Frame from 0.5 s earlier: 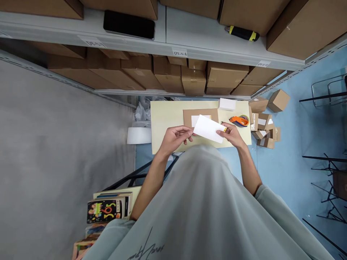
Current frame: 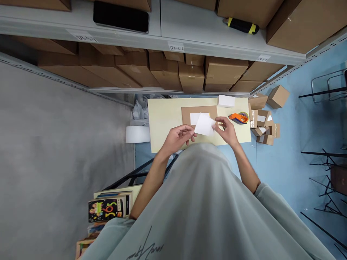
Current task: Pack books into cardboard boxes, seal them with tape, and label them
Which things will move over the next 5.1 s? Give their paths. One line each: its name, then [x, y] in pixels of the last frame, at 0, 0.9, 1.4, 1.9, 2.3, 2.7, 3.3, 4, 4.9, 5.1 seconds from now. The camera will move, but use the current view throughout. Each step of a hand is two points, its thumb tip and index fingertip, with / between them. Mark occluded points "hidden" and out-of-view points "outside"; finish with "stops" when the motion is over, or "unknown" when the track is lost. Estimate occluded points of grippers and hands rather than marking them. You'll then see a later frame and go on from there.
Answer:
white adhesive label: [205, 126] [196, 127] [196, 126] [178, 122] [192, 117] [199, 115] [202, 125] [201, 119] stops
left hand: [197, 132]/[193, 135] [177, 130]/[175, 131] unknown
right hand: [212, 126]/[215, 123] [203, 128]/[205, 130] [198, 124]/[201, 127] [183, 126]/[190, 129] [198, 132]/[199, 130] [203, 136]/[206, 128] [213, 127]/[214, 128] [211, 116]/[212, 112] stops

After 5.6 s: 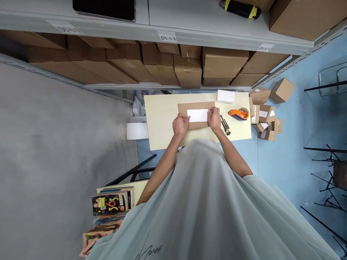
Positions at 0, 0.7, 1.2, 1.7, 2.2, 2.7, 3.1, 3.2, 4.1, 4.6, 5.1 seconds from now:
flat brown cardboard box: [197, 116] [197, 116] [197, 116] [197, 116] [197, 116] [197, 116] [197, 116] [197, 116] [197, 115] [193, 124] [193, 122]
left hand: [188, 118]/[187, 118] [197, 126]/[196, 114] [197, 126]/[195, 114] [197, 127]/[192, 115] [195, 124]/[190, 113] [197, 132]/[193, 120] [195, 133]/[192, 121] [197, 131]/[193, 119] [189, 129]/[183, 120] [179, 120]/[177, 124] [188, 122]/[180, 121]
right hand: [209, 113]/[209, 110] [202, 124]/[202, 116] [202, 122]/[202, 113] [201, 124]/[202, 115] [202, 123]/[204, 114] [201, 130]/[201, 120] [202, 130]/[202, 120] [201, 128]/[201, 118] [208, 126]/[214, 115] [207, 117]/[211, 123] [207, 115]/[211, 120]

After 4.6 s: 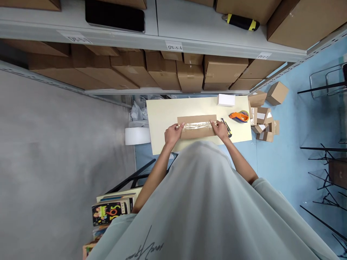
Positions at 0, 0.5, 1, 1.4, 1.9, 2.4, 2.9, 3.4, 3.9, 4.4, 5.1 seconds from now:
flat brown cardboard box: [197, 127] [197, 125] [196, 119] [195, 120] [201, 120] [204, 121] [220, 128] [270, 139] [298, 136] [303, 117] [297, 101]
white adhesive label: [199, 117] [198, 117] [197, 117] [195, 120] [201, 121] [204, 132] [219, 128] [264, 138] [292, 134] [299, 117] hidden
left hand: [183, 123]/[181, 128] [191, 126]/[183, 124] [184, 132]/[179, 122] [188, 134]/[179, 124] [187, 132]/[183, 121] [190, 139]/[183, 131] [199, 134]/[197, 122] [251, 139]/[247, 128] [281, 133]/[277, 125] [286, 113]/[285, 107] [288, 112]/[286, 106]
right hand: [210, 120]/[213, 125] [210, 119]/[213, 123] [211, 128]/[211, 128] [209, 128]/[209, 124] [214, 134]/[214, 126] [218, 138]/[222, 129] [229, 145]/[231, 137] [268, 156]/[266, 150] [293, 151]/[288, 147] [298, 132]/[292, 132] [290, 122]/[288, 123]

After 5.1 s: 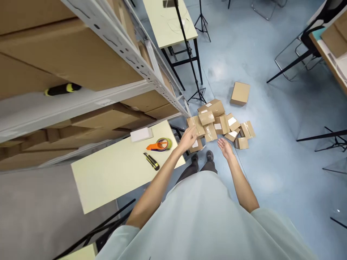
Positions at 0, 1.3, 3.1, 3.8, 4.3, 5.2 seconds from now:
black book with 365 on the cover: outside outside outside outside [40, 228] [12, 226]
left hand: [197, 134]/[197, 126] outside outside outside outside/[31, 234] outside/[3, 229]
right hand: [221, 138]/[221, 139] outside outside outside [29, 238]/[64, 221] outside/[36, 216]

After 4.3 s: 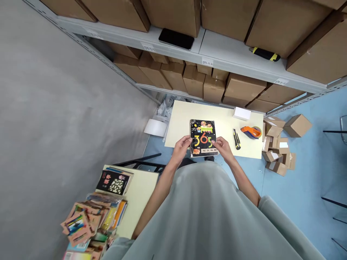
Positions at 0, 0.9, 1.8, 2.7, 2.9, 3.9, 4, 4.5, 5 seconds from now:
black book with 365 on the cover: [203, 138] [195, 123] [206, 122] [206, 119] [204, 118] [206, 127] [205, 127] [204, 125] [205, 121]
left hand: [193, 138]/[195, 138] [188, 127]/[190, 124] [195, 119]/[195, 122] [204, 124]/[200, 123] [206, 126]/[202, 125] [197, 129]/[195, 126] [196, 127]/[195, 126] [194, 123]/[193, 122] [198, 123]/[198, 121]
right hand: [212, 141]/[215, 144] [205, 127]/[209, 129] [206, 123]/[201, 128] [201, 134]/[208, 120] [200, 136]/[205, 121] [210, 129]/[212, 126] [210, 128]/[212, 126] [210, 126]/[212, 124] [213, 118]/[212, 123]

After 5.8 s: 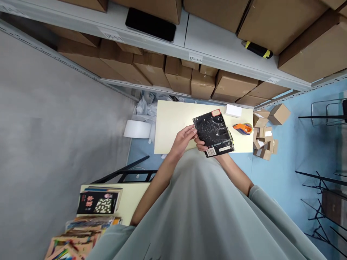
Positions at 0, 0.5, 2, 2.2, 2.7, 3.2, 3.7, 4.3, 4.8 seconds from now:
black book with 365 on the cover: [213, 133] [178, 125] [167, 111] stops
translucent white wrapping sheet: hidden [142, 128] [160, 138] [159, 137] [181, 135] [193, 134] [189, 135] [193, 135] [199, 137]
left hand: [197, 130]/[196, 126] [171, 129]/[169, 122] [153, 142]/[154, 143] [149, 145]/[151, 145] [175, 140]/[175, 141] [189, 139]/[189, 138] [169, 136]/[167, 135] [164, 138]/[164, 139] [184, 138]/[184, 139]
right hand: [202, 129]/[197, 137] [184, 125]/[188, 124] [175, 139]/[176, 139] [172, 141]/[174, 141] [205, 137]/[207, 137] [212, 135]/[214, 135] [212, 135]/[212, 137] [219, 132]/[219, 134] [227, 137]/[226, 137]

